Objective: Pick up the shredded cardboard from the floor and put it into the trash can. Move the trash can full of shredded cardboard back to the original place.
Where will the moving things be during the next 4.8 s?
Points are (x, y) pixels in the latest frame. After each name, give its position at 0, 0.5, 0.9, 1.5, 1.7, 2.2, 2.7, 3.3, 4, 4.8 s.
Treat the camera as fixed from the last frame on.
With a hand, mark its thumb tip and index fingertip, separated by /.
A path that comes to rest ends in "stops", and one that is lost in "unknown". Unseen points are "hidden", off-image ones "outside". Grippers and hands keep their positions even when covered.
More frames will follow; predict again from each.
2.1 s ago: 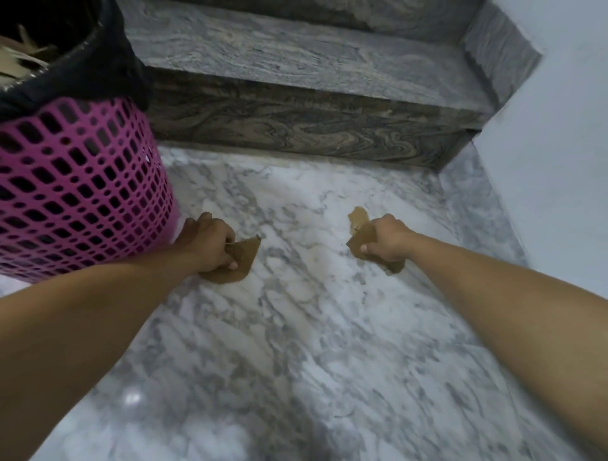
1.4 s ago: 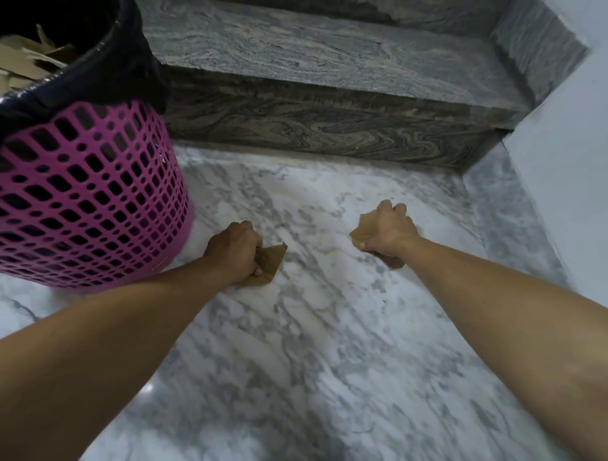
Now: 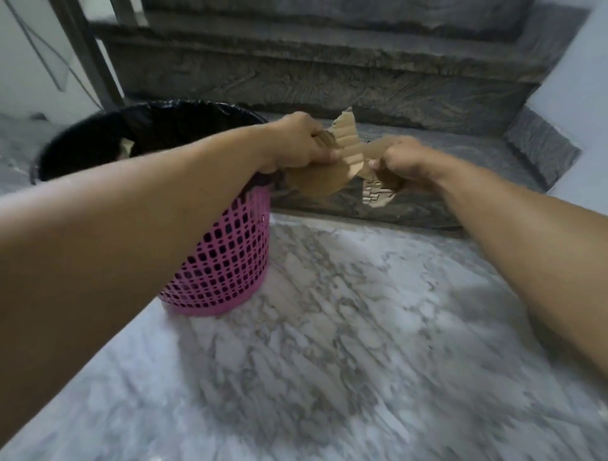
pink trash can with black liner: (195, 219) (195, 219) (195, 219) (195, 219) (195, 219) (195, 219) (195, 219) (195, 219) (193, 212) (197, 148)
rounded brown cardboard scraps: (325, 166) (141, 147) (131, 175) (166, 199) (166, 192) (176, 200) (154, 181) (146, 164) stops
torn corrugated cardboard scraps: (378, 173) (239, 110) (208, 166) (192, 174) (191, 170) (199, 171) (180, 135) (201, 117) stops
left hand: (344, 157)/(330, 158) (154, 148)/(145, 139) (119, 184)/(117, 149) (130, 219)/(169, 192) (138, 215)/(168, 178) (152, 231)/(161, 176) (122, 223)/(129, 153) (130, 216)/(135, 233) (98, 127)/(99, 112) (65, 18)/outside
right hand: (374, 169)/(368, 167) (220, 110)/(243, 89) (195, 165)/(216, 124) (219, 212)/(195, 193) (217, 216)/(200, 191) (217, 216)/(211, 162) (219, 178)/(206, 165) (182, 238)/(193, 258) (259, 151)/(273, 126) (270, 56)/(311, 15)

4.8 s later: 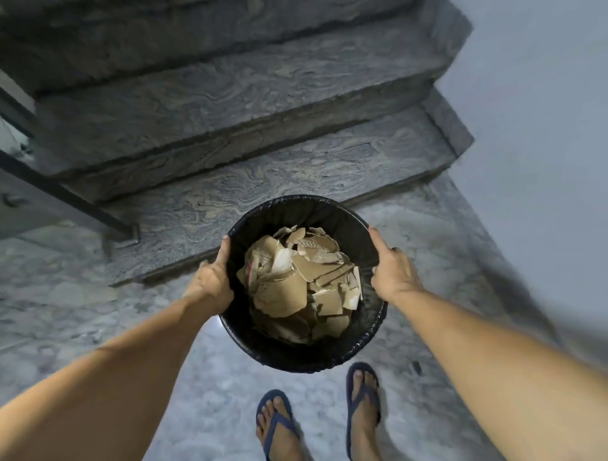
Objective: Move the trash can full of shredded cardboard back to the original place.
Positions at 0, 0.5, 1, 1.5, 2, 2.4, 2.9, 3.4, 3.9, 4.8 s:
pink trash can with black liner: (304, 283) (375, 301) (599, 433) outside hidden hidden hidden hidden hidden hidden
left hand: (221, 283)/(220, 235) (283, 288)/(301, 216) (545, 460)/outside unknown
right hand: (379, 271)/(374, 224) (524, 336)/(533, 266) outside unknown

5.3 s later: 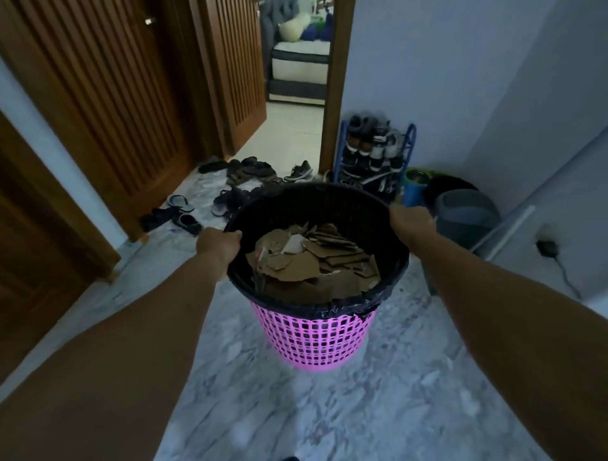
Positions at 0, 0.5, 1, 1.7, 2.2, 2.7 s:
pink trash can with black liner: (316, 276) (417, 252) (494, 237) (510, 249) (485, 285) (478, 293)
left hand: (240, 231)/(227, 242) (358, 198)/(338, 209) (431, 201)/(420, 209) (461, 234)/(456, 240) (442, 273)/(441, 277) (440, 282)/(438, 286)
right hand: (394, 205)/(399, 219) (500, 207)/(501, 219) (572, 197)/(573, 212) (558, 245)/(568, 247) (523, 285)/(526, 284) (514, 297)/(518, 295)

